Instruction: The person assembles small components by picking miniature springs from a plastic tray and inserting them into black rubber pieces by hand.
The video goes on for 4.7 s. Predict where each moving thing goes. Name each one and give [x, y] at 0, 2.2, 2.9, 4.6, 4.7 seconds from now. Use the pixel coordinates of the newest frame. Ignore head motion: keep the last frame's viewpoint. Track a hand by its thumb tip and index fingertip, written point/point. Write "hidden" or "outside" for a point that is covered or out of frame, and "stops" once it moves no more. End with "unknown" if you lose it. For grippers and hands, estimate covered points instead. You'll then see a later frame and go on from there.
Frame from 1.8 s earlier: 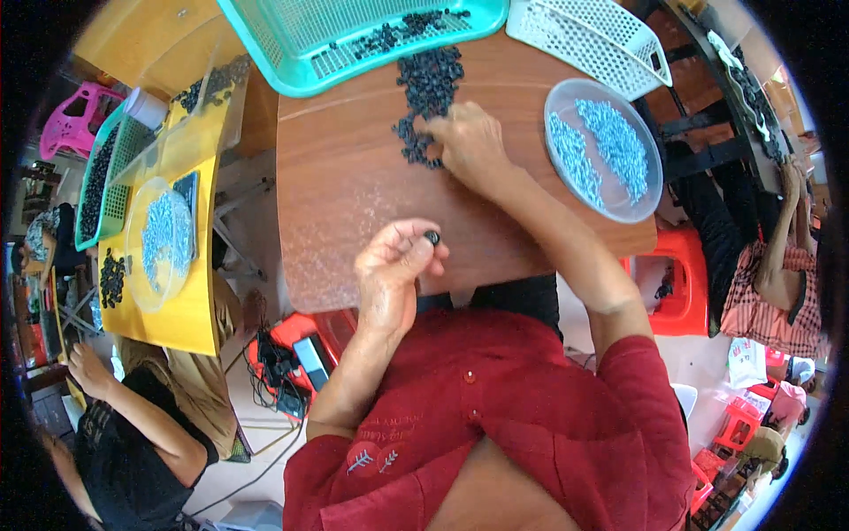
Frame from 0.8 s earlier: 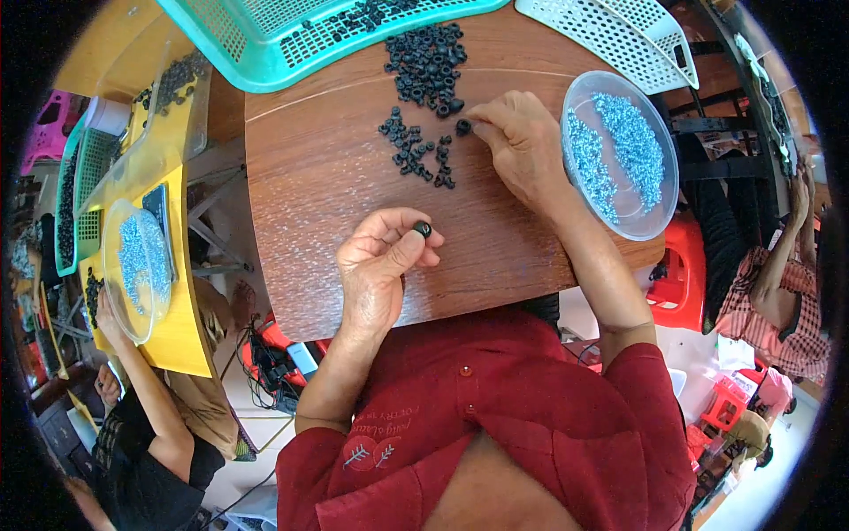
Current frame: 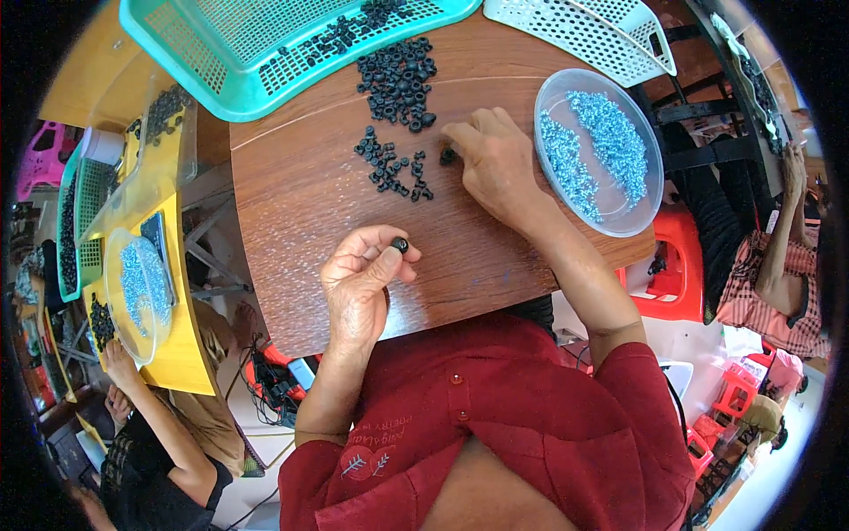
black rubber cap: [399, 244] [400, 248] [400, 242] [473, 262] [473, 262]
left hand: [395, 251]/[397, 238] [395, 255]/[398, 240] [396, 249]/[398, 235] [465, 261]/[464, 247] [465, 262]/[465, 249]
right hand: [464, 150]/[454, 142] [444, 102]/[439, 98] [449, 148]/[441, 142] [483, 267]/[477, 249] [483, 269]/[477, 251]

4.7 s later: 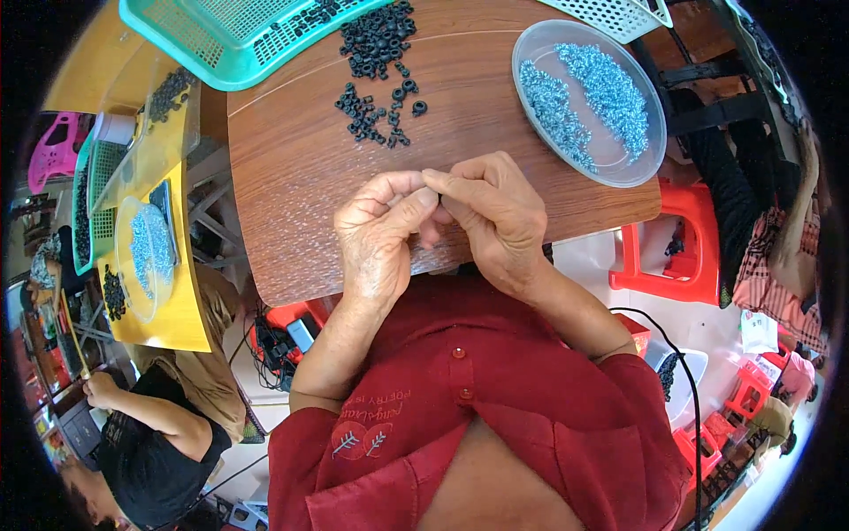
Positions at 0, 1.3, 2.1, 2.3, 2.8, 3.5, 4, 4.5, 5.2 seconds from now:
black rubber cap: [419, 108] [419, 108] [419, 106] [427, 108] [447, 115] [438, 156] [410, 145] [432, 165] [447, 172]
small black ring insert: hidden hidden hidden hidden hidden hidden [435, 177] [430, 198] [442, 198]
left hand: [427, 195]/[430, 185] [420, 184]/[434, 186] [418, 115]/[412, 97] [428, 122]/[413, 113] [447, 107]/[442, 95] [441, 168]/[436, 147] [402, 147]/[417, 144] [421, 160]/[442, 161] [440, 164]/[458, 167]
right hand: [449, 204]/[434, 179] [440, 201]/[434, 172] outside outside [516, 100]/[515, 77] [458, 171]/[461, 143] [448, 187]/[452, 168] [615, 131]/[608, 122] [606, 127]/[599, 116]

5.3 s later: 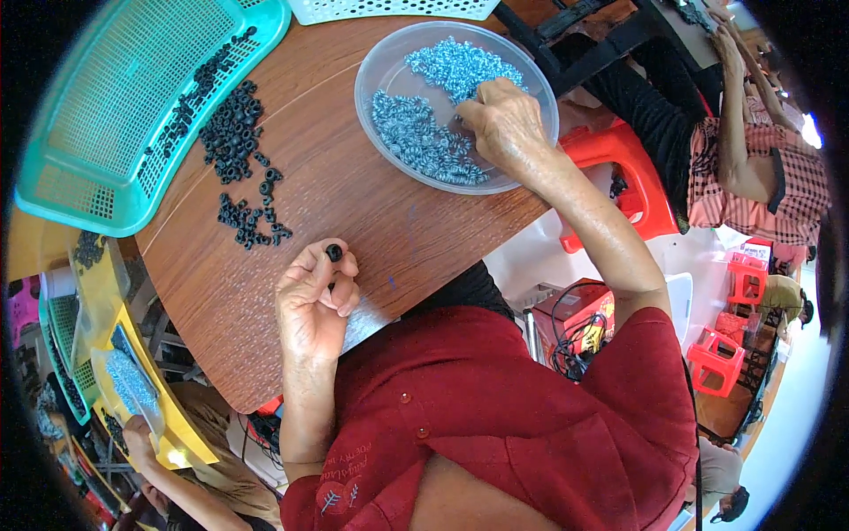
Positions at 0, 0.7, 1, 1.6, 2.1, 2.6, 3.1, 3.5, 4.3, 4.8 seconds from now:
black rubber cap: [333, 252] [340, 258] [333, 271] [288, 256] [273, 254] [286, 259] [293, 263] [296, 262] [300, 272] [304, 273]
small black ring insert: [332, 285] hidden hidden [305, 290] [290, 285] [300, 269] [308, 271] [312, 257] [306, 269] hidden
miniature metal spring: hidden [354, 260] [342, 268] [287, 255] [272, 253] [287, 258] [295, 261] [299, 261] hidden hidden
left hand: [317, 256]/[338, 246] [331, 263]/[337, 245] [328, 280]/[327, 260] [274, 267]/[292, 251] [263, 269]/[277, 251] [283, 272]/[281, 254] [287, 270]/[287, 253] [290, 272]/[292, 251] [304, 284]/[294, 260] [306, 280]/[300, 256]
right hand: [477, 129]/[467, 121] [368, 262]/[372, 257] [350, 274]/[357, 271] [333, 264]/[334, 255] [310, 282]/[293, 277] [319, 275]/[314, 269] [326, 284]/[317, 265] [326, 267]/[321, 254] [323, 269]/[316, 265] [329, 268]/[305, 263]

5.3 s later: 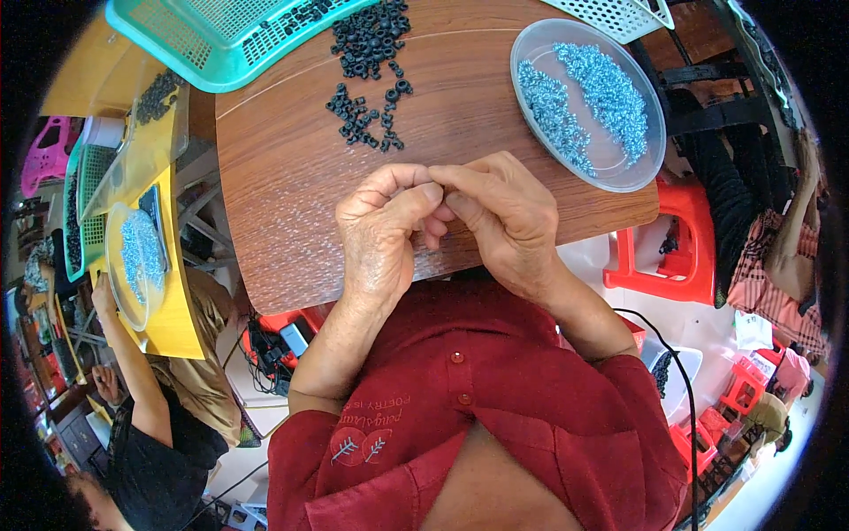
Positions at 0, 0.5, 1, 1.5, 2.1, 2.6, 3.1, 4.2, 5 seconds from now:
black rubber cap: [437, 178] [448, 180] [445, 189] [468, 169] hidden hidden hidden hidden hidden
black rubber cap: [391, 96] [391, 96] [391, 96] [391, 96] [407, 90] [434, 124] [454, 157] [469, 194] [473, 203]
left hand: [430, 188]/[432, 179] [426, 179]/[436, 171] [440, 195]/[452, 188] [448, 188]/[444, 169] [402, 103]/[391, 91] [428, 125]/[421, 97] [448, 166]/[438, 131] [471, 198]/[470, 188] [476, 205]/[475, 193]
right hand: [458, 204]/[441, 177] [451, 200]/[456, 161] [449, 210]/[449, 177] [477, 184]/[477, 153] outside [496, 126]/[487, 94] [474, 172]/[475, 146] [624, 132]/[622, 116] [596, 114]/[589, 105]

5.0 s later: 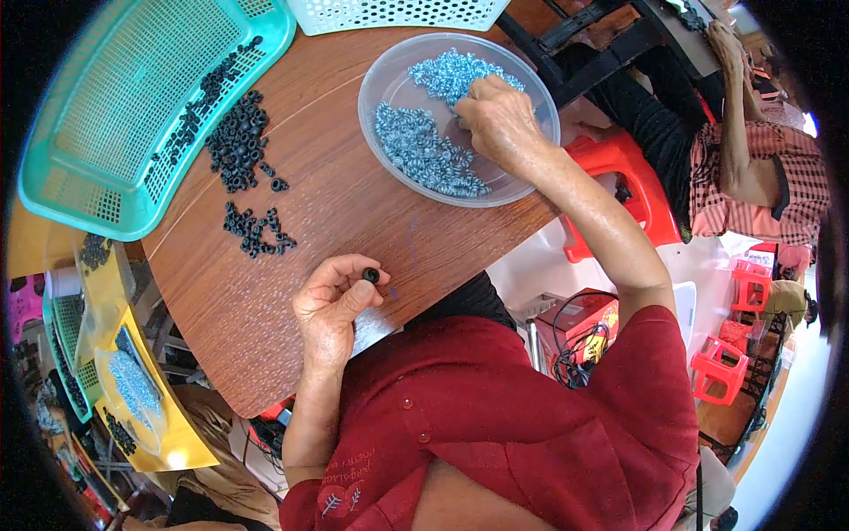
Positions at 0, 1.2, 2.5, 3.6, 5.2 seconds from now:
right hand: [474, 124]/[463, 117] [473, 126]/[478, 125] [479, 131]/[476, 127] [410, 115]/[406, 109] [397, 114]/[406, 110]

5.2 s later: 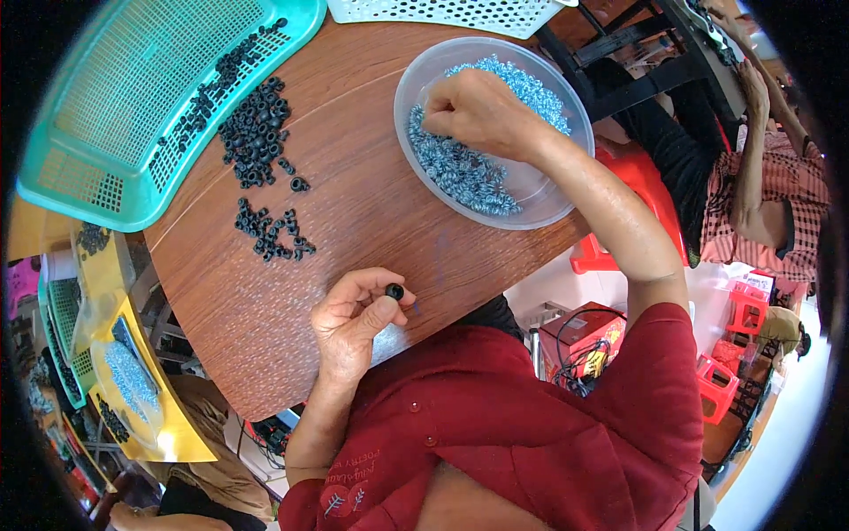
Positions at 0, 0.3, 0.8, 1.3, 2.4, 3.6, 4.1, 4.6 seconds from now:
black rubber cap: [394, 292] [392, 294] [392, 293] [391, 293] [394, 292] [369, 301] [348, 315] [323, 315]
miniature metal spring: hidden hidden hidden hidden hidden [379, 299] [348, 307] [324, 314]
left hand: [393, 300]/[392, 279] [393, 302]/[392, 279] [392, 300]/[389, 279] [393, 301]/[388, 282] [395, 300]/[389, 279] [369, 315]/[362, 286] [348, 325]/[339, 299] [319, 325]/[319, 306]
right hand: [432, 121]/[440, 117] [514, 106]/[506, 99] [532, 149]/[529, 135] [552, 173]/[548, 167] [549, 183]/[555, 178] [395, 302]/[385, 288] [379, 324]/[354, 317] [350, 324]/[329, 318]

